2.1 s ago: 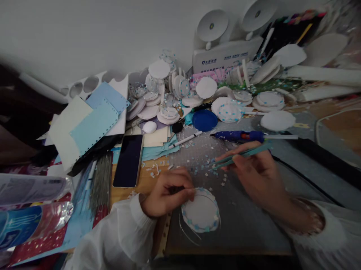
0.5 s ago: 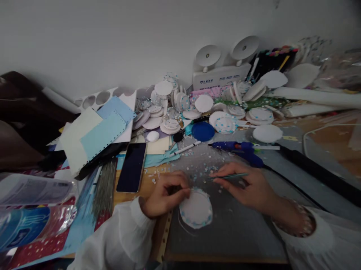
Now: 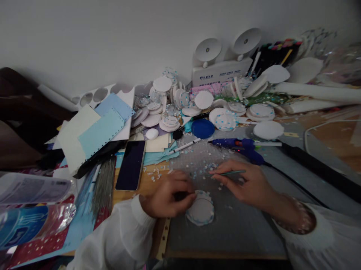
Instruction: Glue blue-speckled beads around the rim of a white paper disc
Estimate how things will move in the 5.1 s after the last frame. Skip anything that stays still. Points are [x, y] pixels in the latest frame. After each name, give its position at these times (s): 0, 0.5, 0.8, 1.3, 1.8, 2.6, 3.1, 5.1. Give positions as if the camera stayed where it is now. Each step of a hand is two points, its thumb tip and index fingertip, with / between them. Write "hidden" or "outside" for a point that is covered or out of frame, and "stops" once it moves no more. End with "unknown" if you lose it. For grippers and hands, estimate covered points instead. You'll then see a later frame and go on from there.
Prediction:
teal tweezers: [227, 173] [240, 178] [228, 184] [240, 167] [227, 177] [226, 175] [232, 170] [253, 227]
left hand: [196, 195]/[193, 201] [198, 188]/[198, 184] [196, 183]/[197, 184] [193, 180]/[195, 180] [197, 183]/[198, 183] [196, 184]/[198, 183] [194, 180]/[196, 181] [193, 191]/[200, 190]
right hand: [215, 175]/[214, 176] [224, 180]/[227, 178] [218, 187]/[220, 186] [228, 167]/[232, 169] [217, 179]/[221, 178] [215, 178]/[218, 177] [223, 170]/[225, 174] [231, 214]/[215, 209]

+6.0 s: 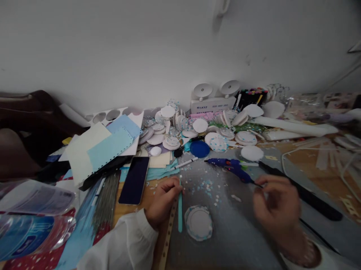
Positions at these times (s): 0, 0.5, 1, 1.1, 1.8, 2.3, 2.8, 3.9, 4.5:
blue hot glue gun: [230, 165] [233, 162] [226, 164] [228, 164] [218, 177] [225, 177] [226, 175] [226, 177] [228, 163]
left hand: [183, 186]/[180, 196] [187, 188]/[182, 199] [192, 190]/[185, 202] [192, 190]/[185, 202] [188, 183]/[184, 194] [188, 184]/[185, 192] [190, 187]/[185, 196] stops
right hand: [251, 187]/[252, 188] [232, 171]/[236, 170] [227, 172]/[233, 167] [229, 171]/[234, 167] [220, 179]/[220, 174] [222, 179]/[225, 173] [223, 179]/[226, 172] [224, 179]/[227, 172] [226, 171]/[235, 170]

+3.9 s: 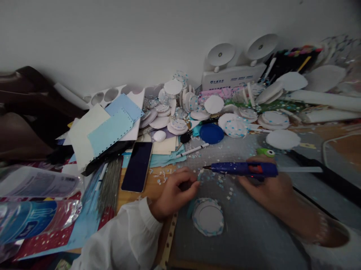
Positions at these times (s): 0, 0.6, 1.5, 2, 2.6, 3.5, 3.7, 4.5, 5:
teal tweezers: [193, 201] [193, 201] [192, 200] [194, 186] [242, 177] [245, 182] [245, 183] [240, 184] [240, 183]
blue hot glue gun: [246, 170] [248, 152] [249, 155] stops
left hand: [200, 182]/[194, 190] [199, 179]/[192, 189] [189, 175]/[192, 186] [193, 176]/[193, 196] [202, 217]/[197, 219] [208, 199]/[194, 209] [208, 198]/[192, 207] [211, 201]/[195, 209] [210, 204]/[197, 212]
right hand: [241, 171]/[246, 163] [243, 161]/[254, 159] [234, 201]/[214, 191] [211, 191]/[201, 188] [231, 178]/[232, 178] [238, 185]/[237, 184] [233, 188]/[233, 186] [227, 188]/[226, 187] [228, 188]/[228, 186]

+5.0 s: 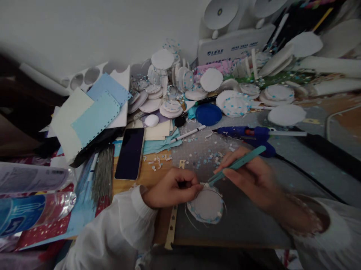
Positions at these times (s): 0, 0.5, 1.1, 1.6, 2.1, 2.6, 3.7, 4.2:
white paper disc with beaded rim: [205, 203] [204, 203] [205, 203] [205, 201] [206, 201] [203, 201] [203, 196] [204, 197]
teal tweezers: [237, 164] [230, 164] [225, 163] [244, 151] [237, 161] [244, 157] [242, 152] [227, 169]
left hand: [205, 187]/[192, 196] [204, 187]/[192, 196] [203, 187]/[190, 196] [204, 188]/[192, 196] [204, 187]/[188, 196] [205, 189]/[186, 197] [198, 179]/[205, 177] [200, 182]/[196, 177]
right hand: [224, 170]/[224, 169] [219, 169]/[219, 169] [216, 165]/[218, 166] [232, 154]/[233, 152] [225, 163]/[228, 163] [231, 158]/[233, 156] [233, 158]/[232, 156] [216, 178]/[219, 172]

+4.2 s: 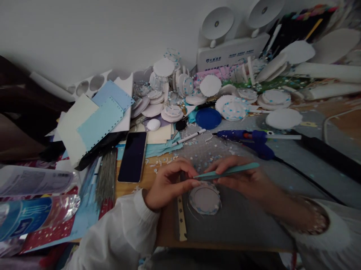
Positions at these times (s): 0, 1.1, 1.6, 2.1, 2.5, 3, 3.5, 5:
white paper disc with beaded rim: [205, 198] [205, 198] [191, 194] [193, 208] stops
teal tweezers: [227, 172] [222, 177] [251, 145] [230, 171] [268, 133] hidden hidden [238, 227]
blue hot glue gun: [247, 138] [247, 138] [250, 125] [256, 127] [252, 127] [246, 129] [241, 124] [264, 141]
cream perforated paper strip: [180, 204] [180, 204] [180, 204] [180, 204] [180, 204] [180, 204] [184, 172] [167, 172]
left hand: [201, 184]/[197, 179] [204, 199]/[194, 194] [184, 183]/[179, 186] [174, 154]/[175, 169] [150, 166]/[151, 171] [147, 212]/[147, 217] [177, 209]/[176, 215] [165, 202]/[168, 200]
right hand: [216, 180]/[219, 174] [215, 185]/[215, 178] [246, 151]/[242, 146] [230, 159]/[229, 173] [260, 133]/[265, 133] [251, 134]/[260, 134] [254, 135]/[256, 127] [227, 211]/[215, 203]

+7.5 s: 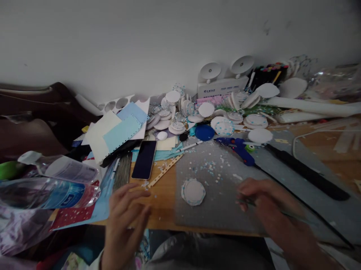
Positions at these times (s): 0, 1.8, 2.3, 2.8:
teal tweezers: [271, 209] hidden [261, 226] [306, 183]
left hand: [147, 206]/[152, 210] [181, 208]/[193, 213] [145, 181]/[150, 183] [158, 178]/[159, 181]

